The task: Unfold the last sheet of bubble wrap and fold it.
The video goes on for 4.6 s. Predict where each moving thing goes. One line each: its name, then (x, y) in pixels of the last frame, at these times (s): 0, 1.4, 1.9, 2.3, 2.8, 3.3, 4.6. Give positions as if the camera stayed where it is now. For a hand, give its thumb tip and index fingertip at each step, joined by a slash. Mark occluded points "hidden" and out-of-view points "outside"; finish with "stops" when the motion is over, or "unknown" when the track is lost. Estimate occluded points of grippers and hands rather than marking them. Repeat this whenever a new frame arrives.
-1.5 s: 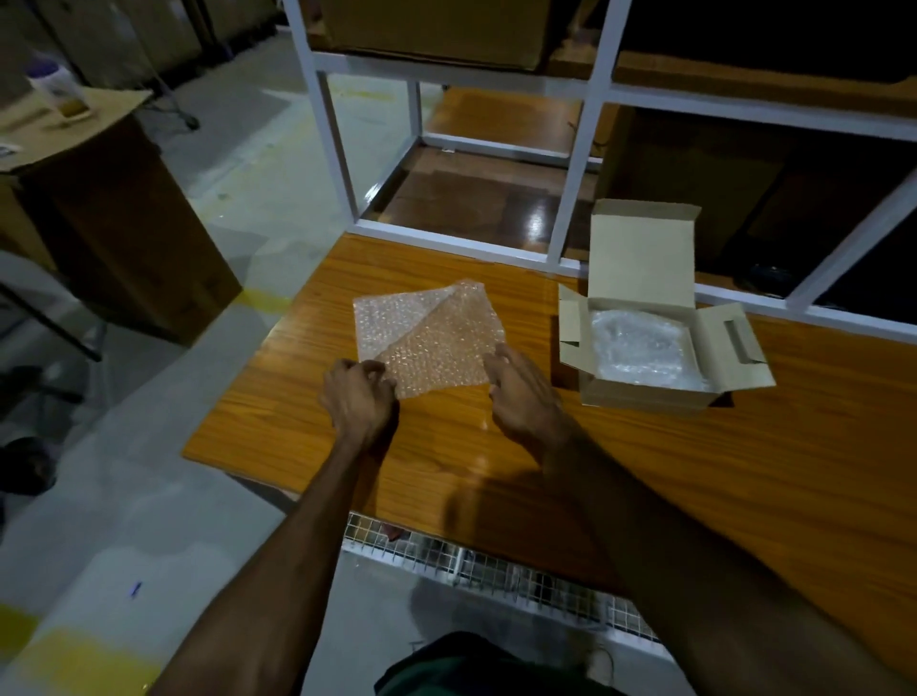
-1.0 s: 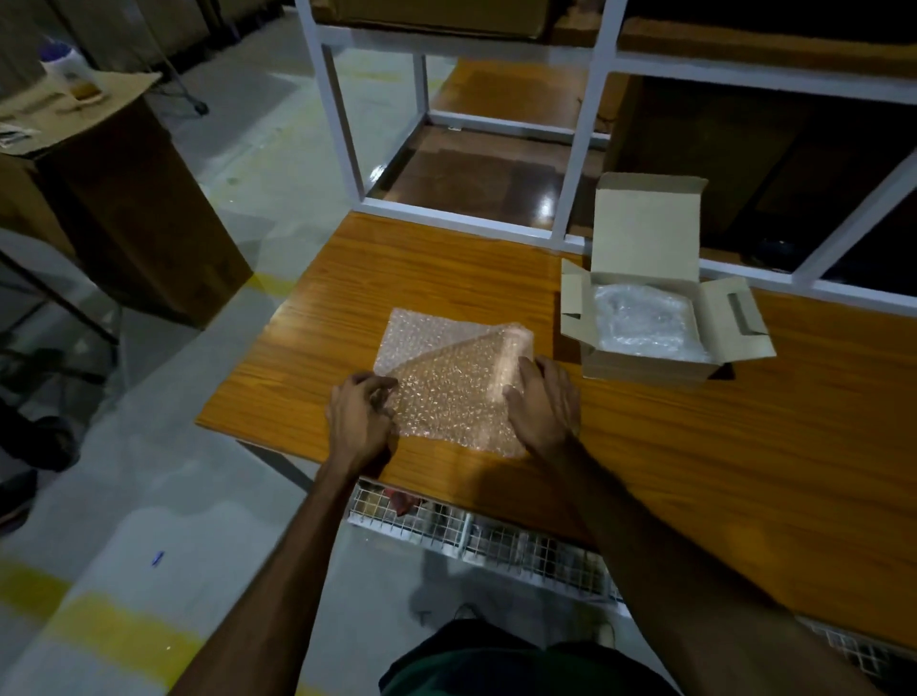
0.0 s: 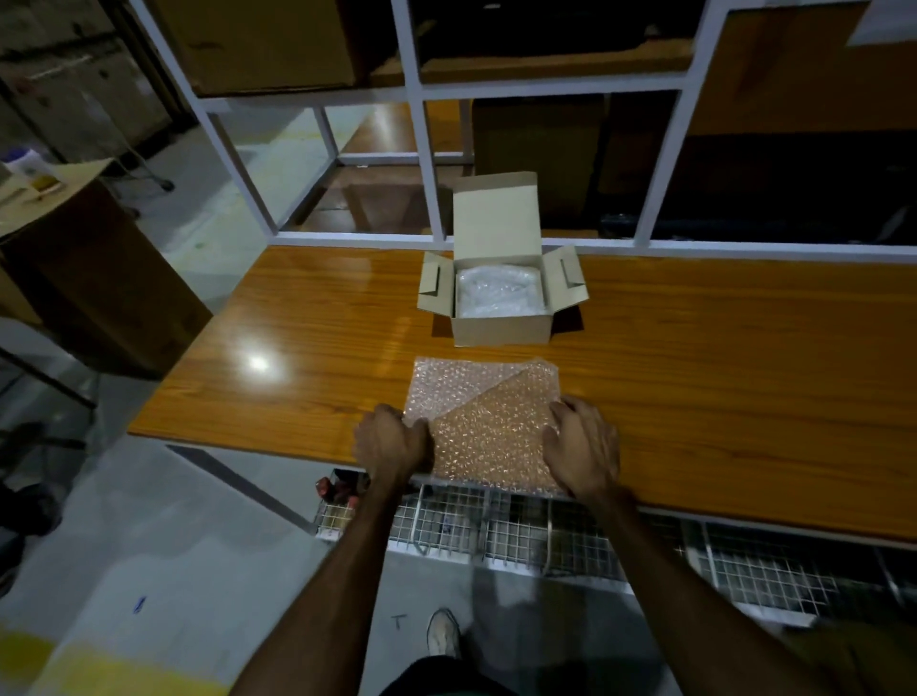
clear bubble wrap sheet: (483, 423) (484, 419) (482, 385) (489, 392) (496, 387) (531, 380) (535, 390)
left hand: (424, 416)/(409, 434) (393, 431)/(413, 421) (413, 403)/(405, 426) (424, 402)/(406, 422) (439, 411)/(424, 418) (518, 368)/(510, 371) (552, 414)/(499, 386)
right hand: (548, 429)/(550, 408) (569, 421)/(545, 410) (556, 404)/(560, 408) (558, 420)/(563, 396) (508, 426)/(490, 389) (498, 437)/(490, 407) (542, 403)/(589, 374)

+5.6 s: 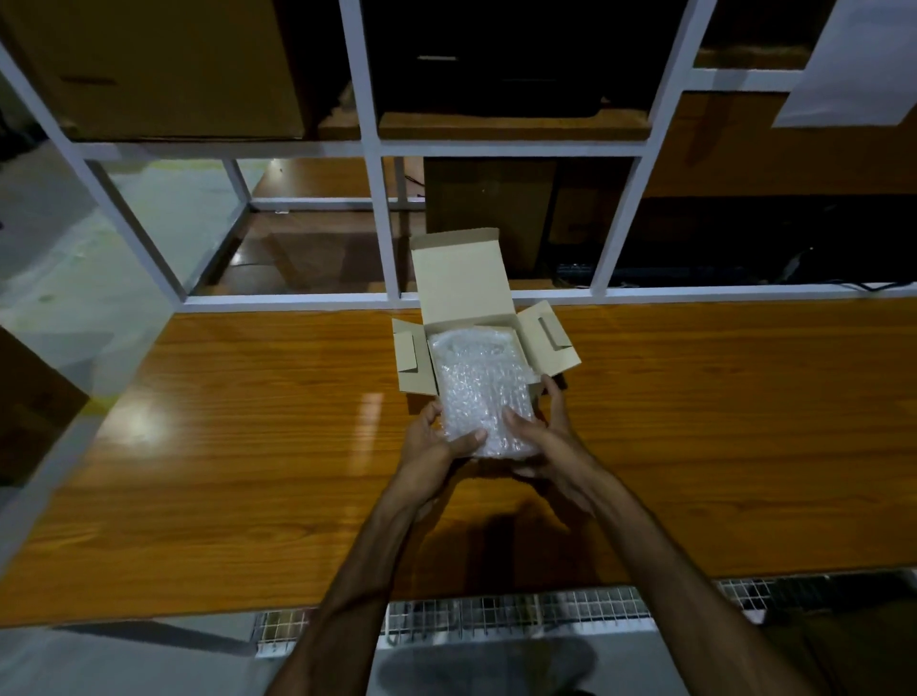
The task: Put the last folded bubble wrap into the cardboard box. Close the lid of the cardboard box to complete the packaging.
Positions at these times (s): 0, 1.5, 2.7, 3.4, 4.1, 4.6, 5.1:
clear bubble wrap sheet: (486, 406) (469, 361) (481, 360) (479, 353) (473, 359) stops
left hand: (488, 437)/(462, 403) (476, 384)/(466, 330) (476, 380)/(465, 328) (507, 381)/(514, 353) (479, 371)/(478, 362) (413, 358)/(407, 348) (475, 357)/(469, 363)
right hand: (497, 416)/(537, 373) (486, 372)/(483, 339) (519, 393)/(516, 360) (544, 342)/(547, 337) (516, 363)/(505, 347) stops

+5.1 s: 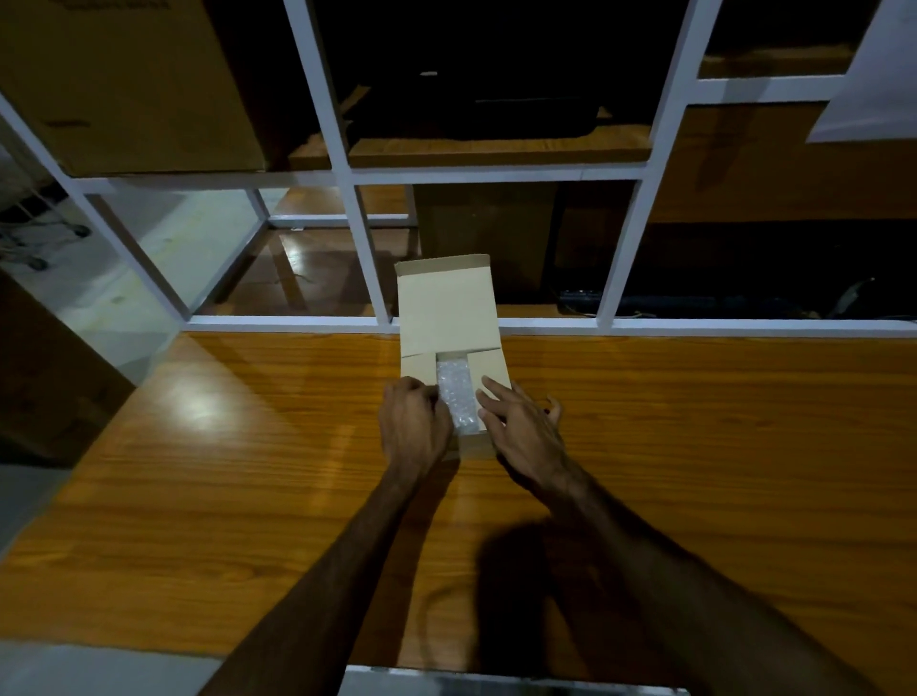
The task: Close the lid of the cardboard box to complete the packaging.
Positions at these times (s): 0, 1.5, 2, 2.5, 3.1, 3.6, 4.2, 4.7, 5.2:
left hand: (442, 399)/(440, 402) (422, 408)/(393, 375) (417, 387)/(393, 363) (439, 432)/(403, 380) (425, 429)/(412, 389) (427, 429)/(408, 393) (427, 432)/(415, 405) (426, 430)/(421, 415) (415, 419)/(403, 398)
right hand: (485, 408)/(478, 392) (477, 383)/(487, 333) (498, 384)/(499, 353) (488, 407)/(500, 360) (490, 420)/(494, 374) (492, 417)/(502, 372) (489, 419)/(501, 385) (486, 413)/(500, 380) (481, 408)/(509, 380)

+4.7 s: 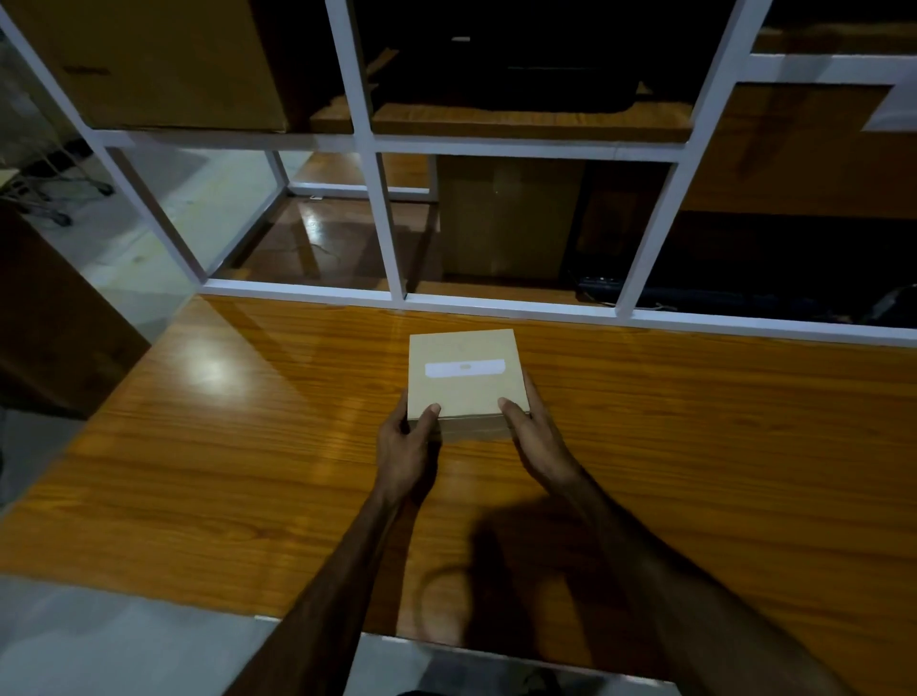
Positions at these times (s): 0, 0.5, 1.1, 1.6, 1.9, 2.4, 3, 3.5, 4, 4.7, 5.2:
small cardboard box with lid: (466, 383) (464, 386) (422, 367) (385, 352) (390, 353) (398, 344) (435, 323) (450, 330) (450, 355) (436, 363) (432, 361)
left hand: (435, 408)/(430, 393) (425, 396)/(414, 374) (364, 368)/(365, 351) (262, 340)/(324, 335) (253, 325)/(322, 334) (267, 315)/(333, 324) (362, 341)/(369, 285) (385, 345)/(387, 297) (387, 353)/(386, 358) (385, 371)/(383, 374) (383, 384)/(384, 379)
right hand: (496, 396)/(513, 364) (493, 390)/(522, 364) (458, 369)/(492, 339) (391, 393)/(463, 328) (365, 410)/(438, 328) (390, 384)/(460, 311) (534, 336)/(526, 316) (552, 334)/(535, 321) (509, 359)/(521, 358) (474, 373)/(489, 368) (464, 380)/(479, 368)

